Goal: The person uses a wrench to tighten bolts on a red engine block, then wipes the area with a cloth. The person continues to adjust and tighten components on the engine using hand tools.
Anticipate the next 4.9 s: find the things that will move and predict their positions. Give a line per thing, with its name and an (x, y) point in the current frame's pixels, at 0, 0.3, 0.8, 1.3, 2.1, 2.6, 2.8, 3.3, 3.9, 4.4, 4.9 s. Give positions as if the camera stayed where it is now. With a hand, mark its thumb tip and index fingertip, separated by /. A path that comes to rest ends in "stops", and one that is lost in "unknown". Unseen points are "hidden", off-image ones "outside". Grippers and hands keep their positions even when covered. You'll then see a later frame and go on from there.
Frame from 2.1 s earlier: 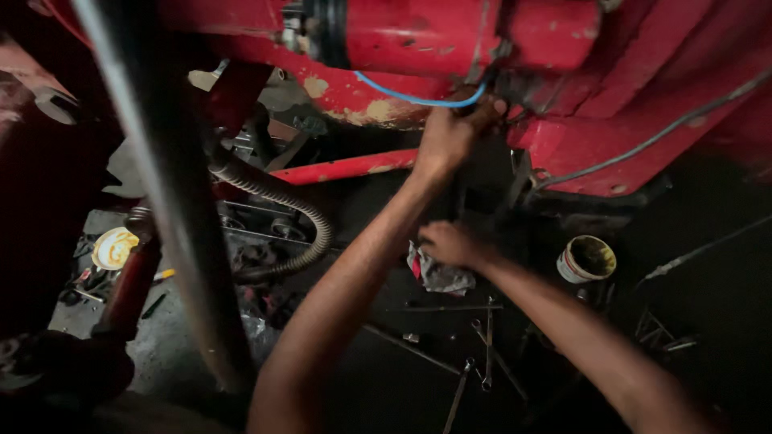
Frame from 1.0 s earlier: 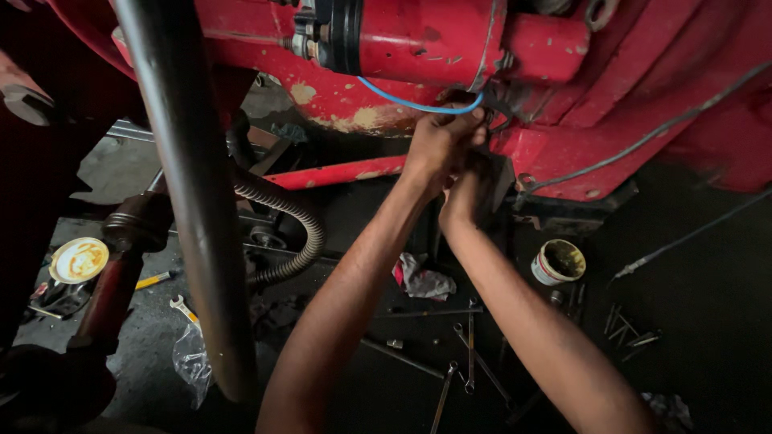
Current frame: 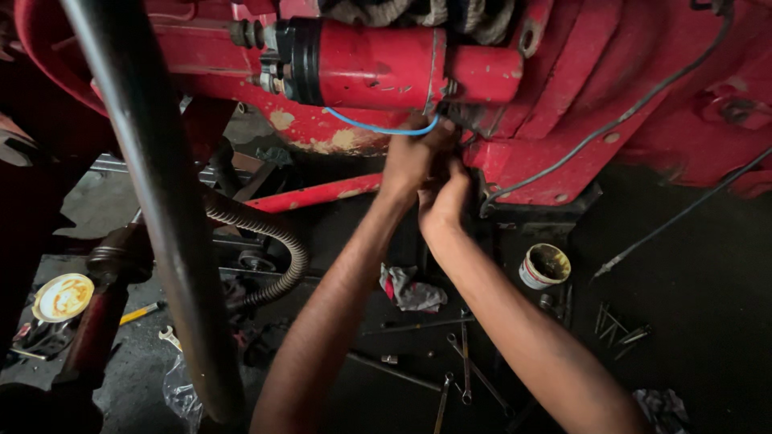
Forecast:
silver double-ended ring wrench: (442, 409) (442, 409) (442, 409) (442, 409) (442, 409) (442, 409) (442, 409) (442, 409) (444, 362) (450, 270) (440, 251)
left hand: (448, 126)/(447, 133) (446, 124)/(443, 133) (449, 127)/(450, 128) (446, 123)/(447, 140) (447, 130)/(452, 130) (442, 125)/(448, 142) (446, 135)/(451, 135) (440, 121)/(447, 132) (436, 116)/(446, 129) (454, 121)/(454, 101) (448, 135)/(450, 124)
right hand: (455, 154)/(444, 143) (454, 156)/(446, 146) (443, 159)/(439, 159) (442, 154)/(440, 163) (401, 234)/(402, 236) (431, 288)/(434, 285) (441, 298)/(445, 298) (436, 377)/(440, 381) (427, 342)/(431, 355) (434, 251)/(424, 229) (428, 230)/(422, 217)

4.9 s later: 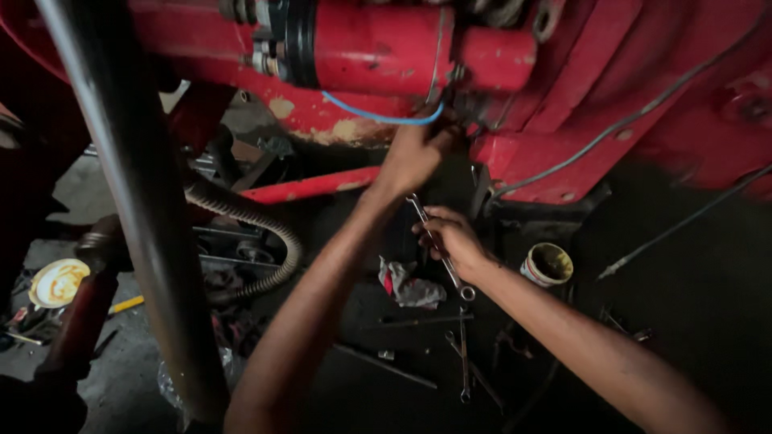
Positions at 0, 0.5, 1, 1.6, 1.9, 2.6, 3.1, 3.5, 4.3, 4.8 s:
silver double-ended ring wrench: (439, 246) (420, 202) (405, 204) (401, 208) (402, 207) (401, 205) (405, 203) (409, 207) (417, 195) (417, 185)
left hand: (449, 129)/(452, 118) (443, 140)/(454, 128) (442, 116)/(439, 119) (451, 111)/(453, 122) (454, 117)/(449, 119) (450, 113)/(450, 129) (446, 114)/(446, 125) (446, 129)/(446, 118) (430, 100)/(444, 101) (448, 129)/(442, 103)
right hand: (428, 225)/(422, 212) (429, 163)/(423, 170) (426, 160)/(408, 170) (426, 165)/(410, 176) (427, 162)/(410, 178) (429, 160)/(409, 173) (432, 156)/(412, 173) (425, 163)/(418, 175) (432, 172)/(450, 150) (433, 164)/(458, 120)

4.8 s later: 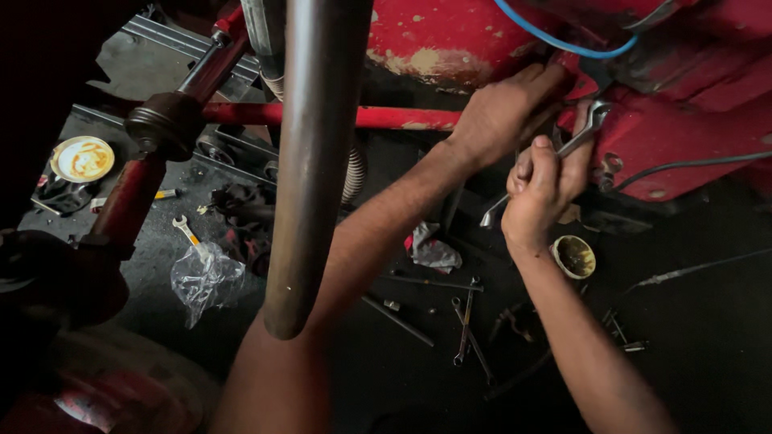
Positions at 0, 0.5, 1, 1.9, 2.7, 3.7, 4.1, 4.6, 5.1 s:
silver double-ended ring wrench: (543, 164) (548, 171) (546, 175) (460, 252) (465, 229) (469, 210) stops
left hand: (556, 108)/(561, 77) (566, 112)/(566, 76) (560, 107)/(563, 83) (574, 42)/(562, 77) (573, 56)/(575, 77) (537, 78)/(536, 96) (554, 77)/(563, 67) (553, 81)/(562, 81) (557, 80)/(558, 87)
right hand: (538, 143)/(578, 101) (545, 153)/(579, 99) (544, 158)/(582, 105) (431, 248)/(427, 241) (455, 209)/(455, 213) (471, 187)/(467, 188) (470, 187)/(466, 187) (469, 190)/(464, 191) (477, 189)/(472, 189)

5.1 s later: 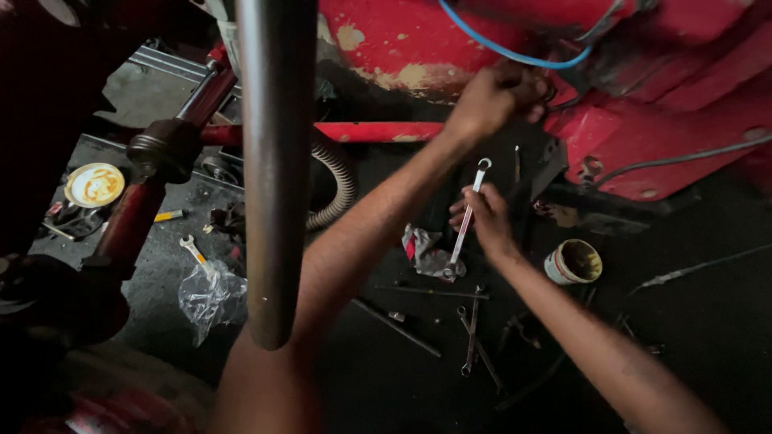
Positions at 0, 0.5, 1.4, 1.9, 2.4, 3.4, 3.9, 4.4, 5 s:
silver double-ended ring wrench: (467, 217) (547, 170) (512, 201) hidden hidden (451, 276) (448, 271) (447, 274) (461, 288)
left hand: (539, 83)/(541, 89) (520, 61)/(538, 76) (518, 63)/(530, 77) (466, 62)/(471, 55) (399, 22)/(416, 35) (371, 7)/(376, 1) (451, 38)/(459, 42) (507, 54)/(517, 55) (511, 35)/(520, 38)
right hand: (470, 192)/(465, 193) (569, 110)/(554, 89) (511, 153)/(496, 135) (420, 255)/(420, 262) (421, 267)/(416, 262) (426, 272)/(420, 267) (427, 273)/(418, 264) (430, 280)/(423, 273) (449, 292)/(443, 289)

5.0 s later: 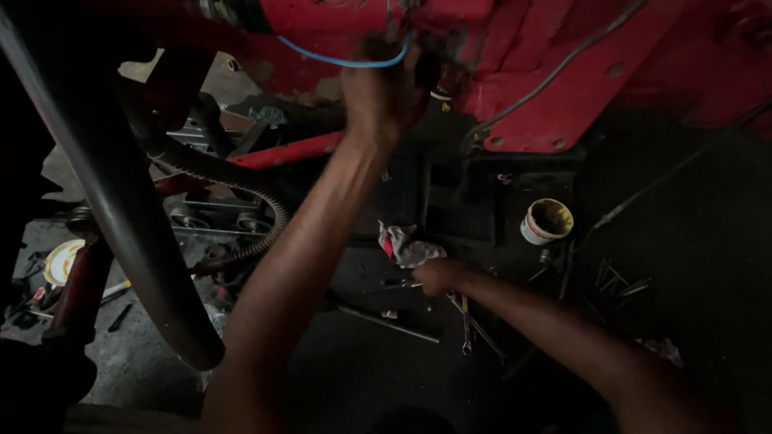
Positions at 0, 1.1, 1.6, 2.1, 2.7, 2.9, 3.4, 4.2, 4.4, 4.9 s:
silver double-ended ring wrench: (442, 280) (434, 283) (436, 284) (456, 255) (441, 249) (445, 242) (481, 270) (578, 273) (594, 257) (572, 253)
red and white cloth: (408, 248) (408, 248) (408, 248) (408, 248) (413, 248) (424, 259) (464, 260) (446, 280) (458, 308) (467, 314)
left hand: (392, 38)/(402, 38) (351, 43)/(368, 45) (348, 45)/(359, 43) (417, 160)/(425, 163) (401, 256)/(400, 243) (415, 262)/(408, 263) (465, 282)/(468, 279) (439, 277)/(438, 274) (445, 303)/(443, 297) (453, 314)/(453, 313)
right hand: (431, 287)/(425, 285) (424, 293)/(416, 289) (425, 294)/(418, 287) (443, 263)/(447, 258) (423, 245)/(420, 251) (432, 237)/(420, 240) (476, 259)/(482, 260) (573, 234)/(566, 235) (586, 214)/(580, 208) (569, 215)/(567, 217)

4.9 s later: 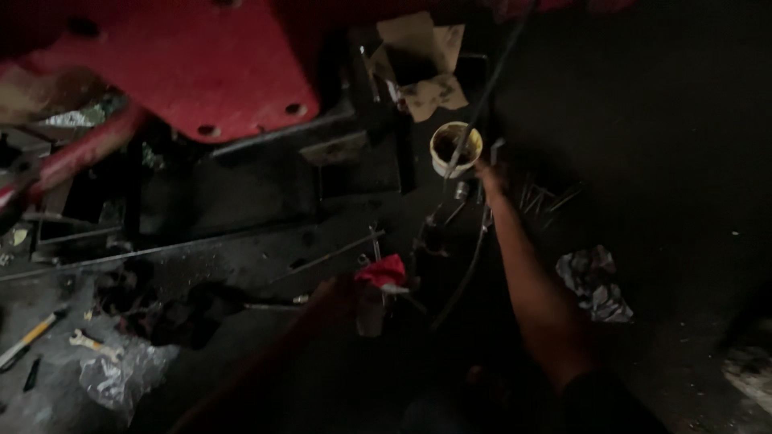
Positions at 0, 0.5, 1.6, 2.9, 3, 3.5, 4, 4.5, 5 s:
silver double-ended ring wrench: (491, 187) (474, 192) (585, 293) (548, 271) (540, 272) (471, 268) (569, 290) (439, 291) (435, 286)
red and white cloth: (380, 283) (370, 294) (426, 248) (513, 263) (517, 262) (451, 253) (553, 228) (547, 236) (547, 236)
white grease tub: (456, 148) (445, 162) (635, 152) stops
grey striped rag: (594, 283) (594, 283) (581, 279) (732, 222) stops
left hand: (365, 287)/(368, 285) (349, 278)/(349, 276) (399, 273)/(398, 273) (417, 274)/(417, 282) (417, 282)/(416, 284) (424, 257)/(431, 254) (397, 243)/(399, 243) (381, 250)/(382, 251) (364, 238)/(366, 256)
right hand: (476, 147)/(480, 149) (460, 153)/(449, 154) (610, 285)/(612, 284) (550, 248)/(536, 251) (541, 254)/(531, 245) (471, 257)/(465, 248) (553, 263)/(554, 262) (416, 292)/(411, 286) (416, 290)/(419, 286)

